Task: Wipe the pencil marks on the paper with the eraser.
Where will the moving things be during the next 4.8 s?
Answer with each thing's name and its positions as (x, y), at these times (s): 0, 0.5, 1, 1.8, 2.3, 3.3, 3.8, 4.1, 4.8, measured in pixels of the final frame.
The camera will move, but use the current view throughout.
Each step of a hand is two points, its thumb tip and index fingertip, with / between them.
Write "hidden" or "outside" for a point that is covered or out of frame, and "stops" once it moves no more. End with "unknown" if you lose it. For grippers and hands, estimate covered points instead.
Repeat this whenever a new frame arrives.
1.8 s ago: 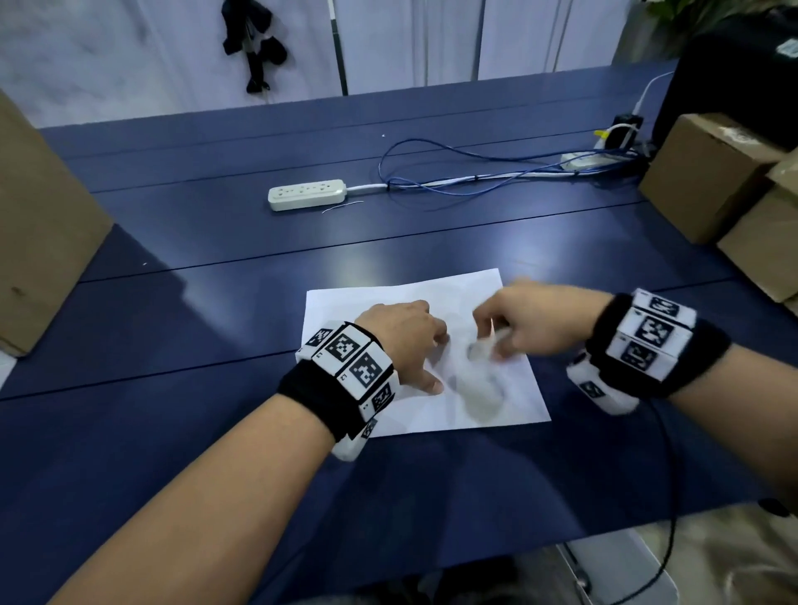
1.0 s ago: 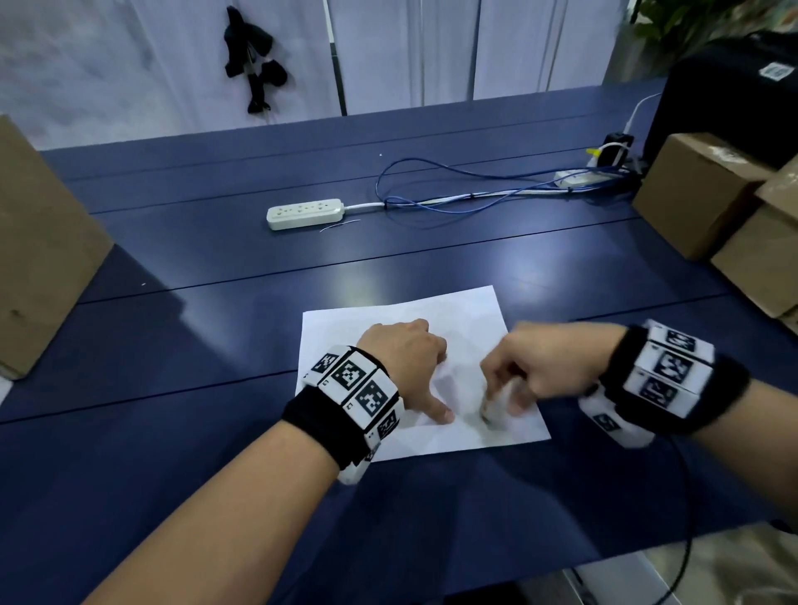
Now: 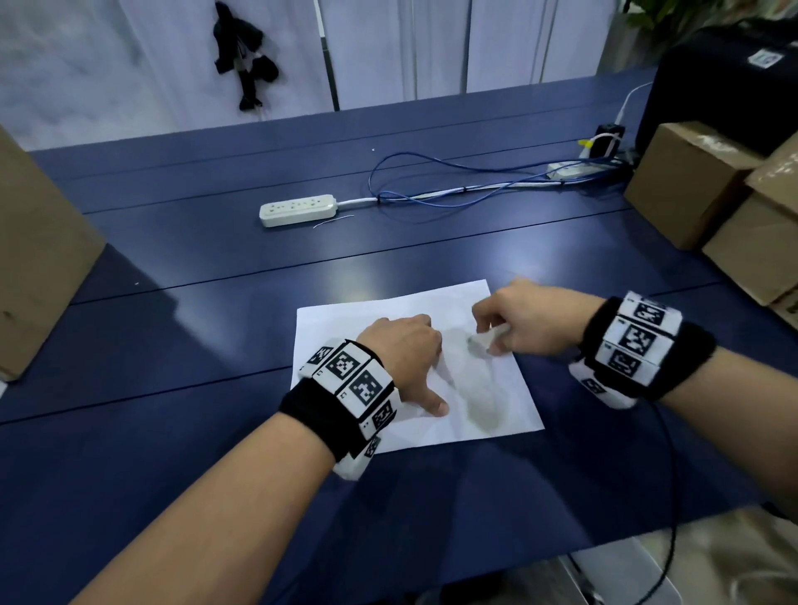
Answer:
white oblong eraser: (487, 338) (499, 392) (506, 403) (509, 410) (504, 394) (500, 342) (506, 395) (506, 339) (512, 387)
right hand: (493, 351)/(488, 338) (514, 395)/(504, 385) (521, 416)/(515, 401) (523, 419)/(515, 405) (516, 403)/(508, 391) (503, 355)/(499, 343) (517, 398)/(506, 386) (509, 353)/(511, 341) (522, 405)/(513, 389)

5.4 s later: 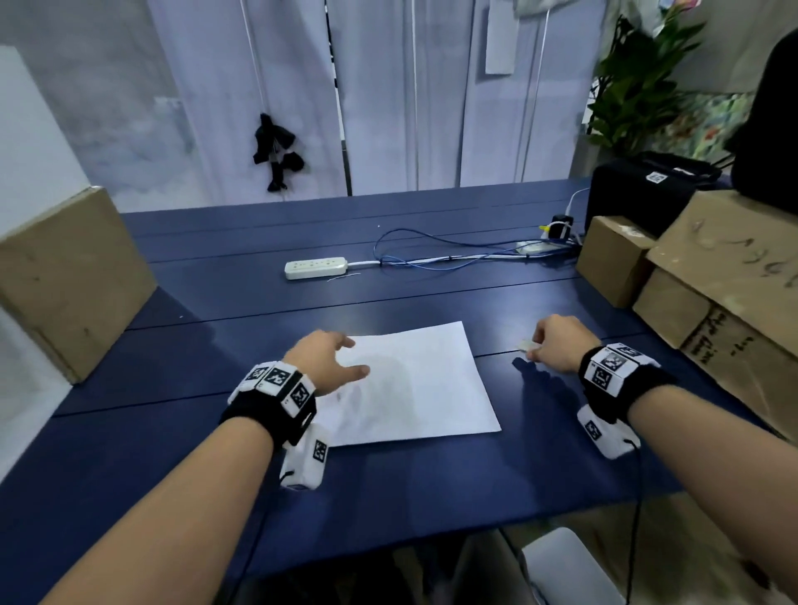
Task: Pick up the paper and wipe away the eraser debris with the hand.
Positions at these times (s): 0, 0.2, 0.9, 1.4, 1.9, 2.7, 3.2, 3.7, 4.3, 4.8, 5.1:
white sheet of paper: (401, 384) (401, 384) (397, 384) (404, 388) (496, 551) (551, 578) (537, 582) (536, 586) (544, 582) (526, 587) (527, 584)
white oblong eraser: (529, 348) (525, 355) (532, 359) stops
left hand: (372, 369)/(354, 345) (317, 376)/(296, 383) (337, 392)/(317, 386) (340, 399)/(315, 398) (404, 561)/(411, 550) (487, 596)/(480, 594) (510, 576)/(505, 591) (509, 584)/(493, 604) (495, 598)/(502, 601) (492, 590)/(474, 584) (490, 591)/(480, 596)
right hand: (527, 358)/(538, 351) (523, 358)/(541, 360) (453, 352)/(461, 349) (476, 368)/(477, 365) (598, 537)/(583, 534) outside/(495, 591) unknown

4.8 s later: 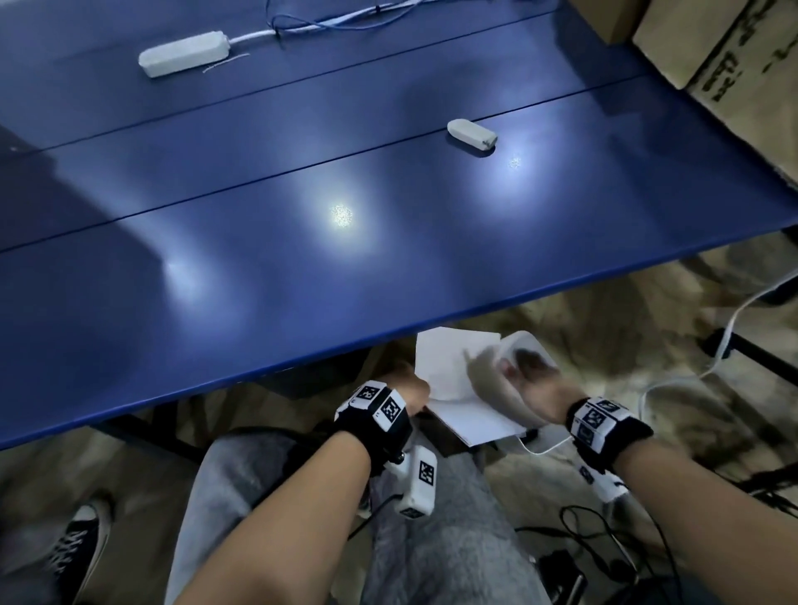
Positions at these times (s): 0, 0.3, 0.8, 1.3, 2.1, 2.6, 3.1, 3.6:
white sheet of paper: (468, 384) (466, 383) (494, 393) (488, 377) (464, 394) (470, 397) (471, 399) (458, 392)
left hand: (428, 391)/(416, 387) (427, 392)/(420, 396) (429, 395)/(425, 393) (424, 376)/(409, 372) (425, 396)/(415, 397) (422, 393)/(413, 394) (431, 399)/(422, 403) (397, 393)/(384, 388)
right hand: (499, 377)/(509, 357) (487, 413)/(474, 394) (447, 377)/(439, 354) (465, 369)/(446, 360) (511, 381)/(530, 395) (497, 376)/(512, 381) (482, 404)/(482, 383) (525, 353)/(522, 361)

